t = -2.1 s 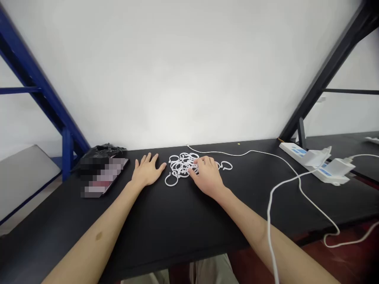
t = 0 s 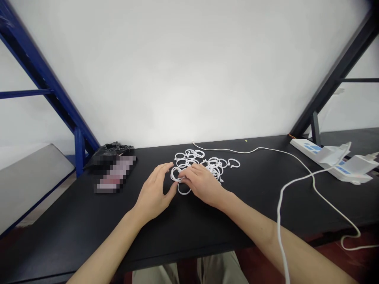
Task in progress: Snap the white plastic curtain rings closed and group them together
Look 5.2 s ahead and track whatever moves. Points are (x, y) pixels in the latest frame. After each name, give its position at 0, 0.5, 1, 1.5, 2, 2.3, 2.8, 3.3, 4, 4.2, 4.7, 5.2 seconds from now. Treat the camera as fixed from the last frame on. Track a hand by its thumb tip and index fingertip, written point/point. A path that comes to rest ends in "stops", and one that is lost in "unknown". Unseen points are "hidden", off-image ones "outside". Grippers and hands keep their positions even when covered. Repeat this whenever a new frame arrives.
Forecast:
white plastic curtain ring: (176, 174) (175, 181) (177, 183) (178, 185) (156, 170) (154, 170) (150, 173) stops
white plastic curtain ring: (184, 188) (184, 188) (184, 188) (184, 188) (184, 188) (183, 184) (182, 182) (169, 181) (171, 183) (172, 180) (176, 182) (179, 186)
left hand: (174, 181)/(174, 164) (179, 187)/(179, 171) (180, 191)/(180, 176) (182, 192)/(182, 180) (159, 172)/(156, 160) (164, 176)/(165, 167) (177, 184)/(178, 184) (178, 182)/(172, 188) (172, 173)/(178, 185) (178, 182)/(177, 169) (180, 187)/(179, 171) (182, 194)/(181, 181)
right hand: (181, 179)/(180, 180) (184, 176)/(181, 176) (180, 182)/(179, 180) (183, 180)/(182, 184) (177, 195)/(180, 182) (181, 189)/(183, 188) (179, 183)/(182, 185) (179, 185)/(179, 181) (179, 184)/(177, 182) (180, 180)/(179, 178) (182, 179)/(179, 178) (184, 180)/(182, 184)

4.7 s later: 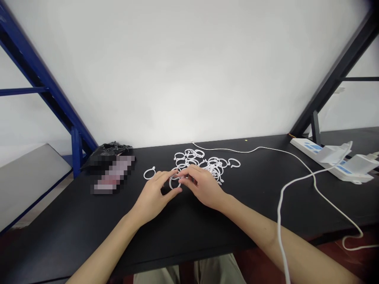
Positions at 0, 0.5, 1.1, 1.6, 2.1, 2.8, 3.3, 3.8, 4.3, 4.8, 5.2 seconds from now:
white plastic curtain ring: (175, 182) (178, 187) (155, 173) (145, 174) (144, 176) (141, 180) stops
white plastic curtain ring: (175, 174) (175, 174) (175, 174) (180, 174) (177, 172) (177, 186) (178, 187) (145, 173) stops
left hand: (180, 188)/(179, 172) (182, 195)/(181, 181) (157, 176)/(157, 165) (148, 176)/(144, 169) (160, 178)/(161, 160) (181, 193)/(181, 179) (182, 192)/(182, 180) (149, 173)/(144, 166) (148, 175)/(140, 164) (174, 183)/(178, 176) (171, 178)/(174, 179)
right hand: (182, 179)/(179, 179) (184, 181)/(182, 185) (179, 186)/(178, 176) (187, 179)/(188, 179) (185, 175)/(184, 176) (178, 185)/(178, 183) (180, 181)/(178, 185) (182, 184)/(184, 184) (189, 179)/(182, 183) (186, 178)/(179, 183) (180, 183)/(176, 178)

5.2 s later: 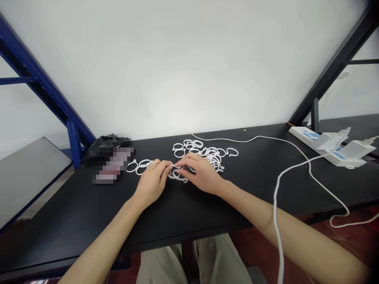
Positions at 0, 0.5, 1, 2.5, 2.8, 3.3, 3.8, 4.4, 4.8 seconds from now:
white plastic curtain ring: (174, 168) (175, 171) (177, 173) (167, 162) (174, 165) (152, 160) (151, 165) (149, 172) (147, 178)
white plastic curtain ring: (179, 177) (178, 185) (181, 182) (177, 162) (179, 159) (189, 152) (178, 163) (177, 166) (179, 168)
left hand: (170, 167)/(173, 168) (176, 173)/(177, 161) (181, 178)/(180, 165) (172, 167)/(171, 158) (176, 172)/(174, 161) (155, 163)/(153, 151) (161, 166)/(160, 146) (176, 175)/(179, 175) (179, 176)/(181, 177)
right hand: (179, 171)/(175, 167) (179, 168)/(177, 167) (181, 166)/(179, 170) (179, 164)/(180, 164) (180, 164)/(181, 164) (187, 153)/(192, 159) (181, 171)/(182, 165) (183, 163)/(180, 157) (185, 162)/(184, 166)

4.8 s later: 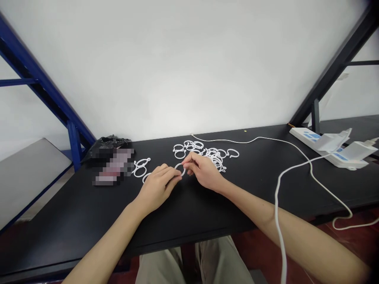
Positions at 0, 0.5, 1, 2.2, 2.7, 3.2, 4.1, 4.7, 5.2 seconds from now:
white plastic curtain ring: (179, 170) (157, 158) (156, 166) hidden (154, 168) (154, 168) (154, 168) hidden hidden
white plastic curtain ring: hidden hidden hidden hidden hidden (185, 163) (176, 163) (155, 167) hidden
left hand: (179, 177)/(181, 178) (161, 164)/(161, 165) (159, 167)/(157, 160) (172, 172)/(172, 164) (199, 183)/(199, 184) (179, 166)/(186, 165) (177, 169)/(178, 171) (154, 166)/(154, 166) (174, 168)/(177, 160)
right hand: (186, 163)/(185, 167) (177, 179)/(175, 167) (186, 170)/(183, 164) (179, 167)/(180, 169) (191, 154)/(184, 163) (189, 153)/(184, 159) (181, 161)/(180, 154) (184, 166)/(175, 165) (183, 165)/(171, 166)

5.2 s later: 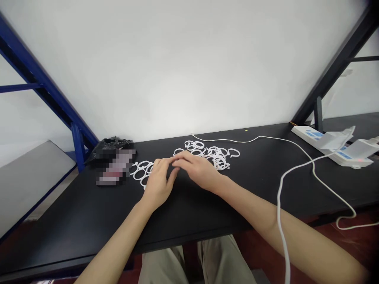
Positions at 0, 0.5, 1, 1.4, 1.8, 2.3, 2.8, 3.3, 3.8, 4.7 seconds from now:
white plastic curtain ring: hidden (174, 160) (176, 161) (177, 168) (178, 167) (161, 163) (158, 164) hidden hidden hidden
white plastic curtain ring: (179, 151) (179, 151) (179, 151) (179, 151) (179, 151) (177, 156) (176, 155) (173, 157) (176, 163) (165, 163)
left hand: (174, 167)/(177, 160) (174, 163)/(172, 163) (174, 164)/(172, 161) (181, 168)/(180, 175) (180, 168)/(179, 177) (163, 166)/(162, 167) (161, 167)/(161, 167) (173, 164)/(170, 155) (176, 167)/(174, 156) (169, 166)/(165, 155)
right hand: (183, 165)/(172, 166) (179, 158)/(177, 161) (180, 155)/(180, 163) (180, 159)/(180, 162) (180, 161)/(177, 161) (178, 166)/(174, 165) (179, 166)/(174, 162) (177, 164)/(173, 165) (177, 160)/(173, 152) (178, 162)/(179, 155)

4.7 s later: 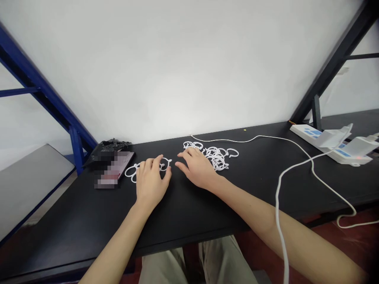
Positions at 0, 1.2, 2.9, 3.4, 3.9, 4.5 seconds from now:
white plastic curtain ring: hidden hidden (194, 181) (170, 167) (171, 166) (164, 169)
left hand: (168, 167)/(164, 156) (169, 170)/(169, 164) (194, 187)/(193, 176) (174, 168)/(171, 161) (174, 167)/(171, 160) (166, 171)/(162, 161)
right hand: (177, 163)/(178, 156) (181, 164)/(185, 165) (192, 145)/(183, 155) (176, 160)/(171, 164) (177, 159)/(173, 155) (185, 163)/(183, 161)

